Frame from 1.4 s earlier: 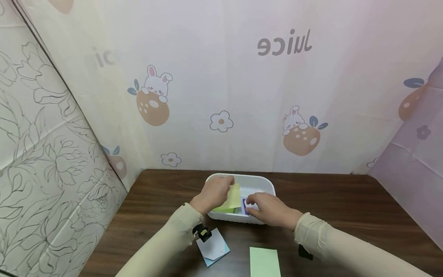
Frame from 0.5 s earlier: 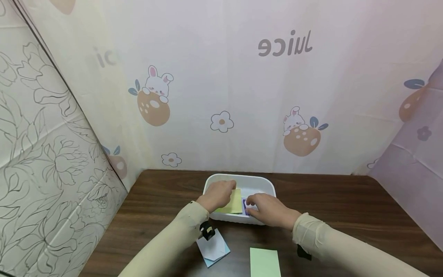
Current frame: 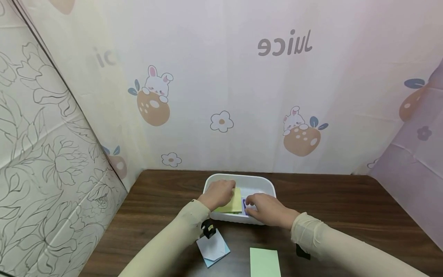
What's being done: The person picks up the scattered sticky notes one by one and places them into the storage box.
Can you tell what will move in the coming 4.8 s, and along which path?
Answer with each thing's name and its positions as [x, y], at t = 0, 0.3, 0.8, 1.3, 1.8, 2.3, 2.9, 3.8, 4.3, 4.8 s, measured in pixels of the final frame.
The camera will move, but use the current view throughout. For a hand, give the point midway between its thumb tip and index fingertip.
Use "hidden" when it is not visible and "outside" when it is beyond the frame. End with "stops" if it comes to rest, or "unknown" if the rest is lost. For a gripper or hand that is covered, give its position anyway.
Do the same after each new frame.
left hand: [239, 192] [237, 194] [238, 197] [238, 197] [236, 198] [237, 198] [240, 192] [246, 196] [246, 206] [250, 221]
right hand: [253, 209] [253, 210] [251, 211] [251, 211] [251, 211] [251, 211] [252, 210] [253, 212] [255, 228] [259, 252]

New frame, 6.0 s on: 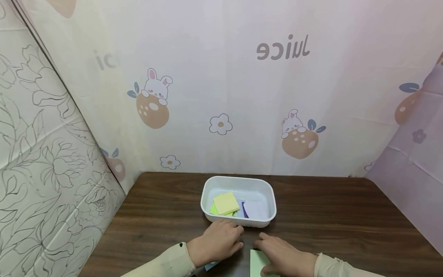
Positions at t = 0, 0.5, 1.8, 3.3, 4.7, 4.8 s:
pale green sticky note pad: [259, 265] [263, 265] [269, 246] [268, 221] [260, 205] [259, 205]
left hand: [248, 244] [247, 243] [250, 234] [249, 217] [245, 206] [245, 205]
right hand: [265, 267] [263, 260] [266, 236] [267, 210] [262, 194] [260, 194]

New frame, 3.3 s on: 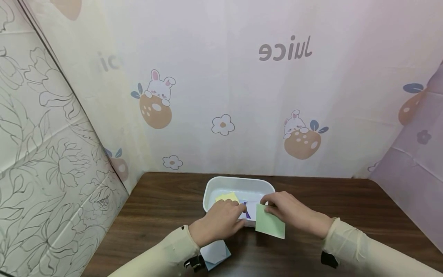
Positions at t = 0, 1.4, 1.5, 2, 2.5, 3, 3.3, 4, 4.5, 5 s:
pale green sticky note pad: [270, 221] [262, 206] [261, 206] [258, 205] [258, 208] stops
left hand: [251, 217] [247, 206] [247, 206] [246, 205] [245, 208] [245, 209] [244, 209] stops
right hand: [269, 211] [264, 194] [262, 194] [261, 195] [260, 200] [260, 201] [257, 200] [255, 205] stops

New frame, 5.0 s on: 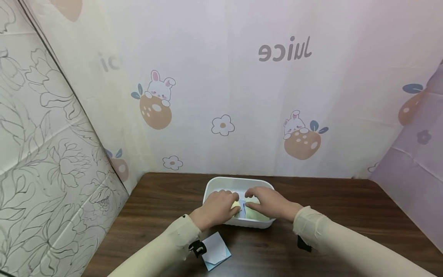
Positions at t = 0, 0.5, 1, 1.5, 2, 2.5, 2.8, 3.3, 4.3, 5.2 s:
left hand: [244, 206] [245, 207] [244, 208] [243, 212] [243, 217] [241, 225] [239, 230] [233, 237] [224, 244] [223, 246]
right hand: [253, 202] [251, 206] [250, 211] [248, 219] [246, 225] [246, 234] [246, 237] [244, 242] [239, 257] [238, 257]

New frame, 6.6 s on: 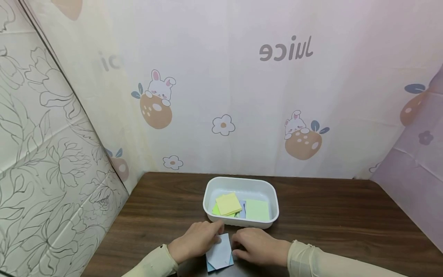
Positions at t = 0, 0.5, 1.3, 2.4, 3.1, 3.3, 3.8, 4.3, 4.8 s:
white and blue sticky note pad: [219, 252] [219, 252] [219, 249] [217, 238] [216, 228] [218, 226] [220, 220] [224, 213] [225, 208]
left hand: [228, 240] [229, 240] [230, 238] [227, 226] [225, 216] [226, 214] [228, 208] [232, 202] [234, 196]
right hand: [239, 255] [239, 252] [241, 246] [245, 238] [245, 231] [246, 229] [248, 222] [250, 217] [252, 214]

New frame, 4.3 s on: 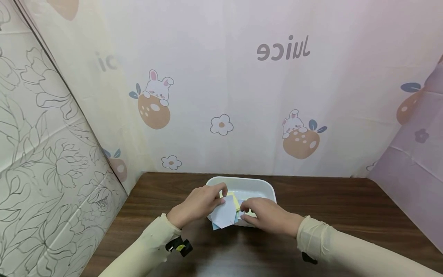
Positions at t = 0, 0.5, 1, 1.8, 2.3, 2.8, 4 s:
white and blue sticky note pad: [223, 212] [224, 207] [225, 203] [227, 199] [229, 200] [230, 201] [229, 204]
left hand: [231, 201] [233, 195] [232, 192] [234, 189] [236, 190] [238, 191] [235, 195]
right hand: [249, 217] [250, 213] [248, 209] [247, 207] [249, 207] stops

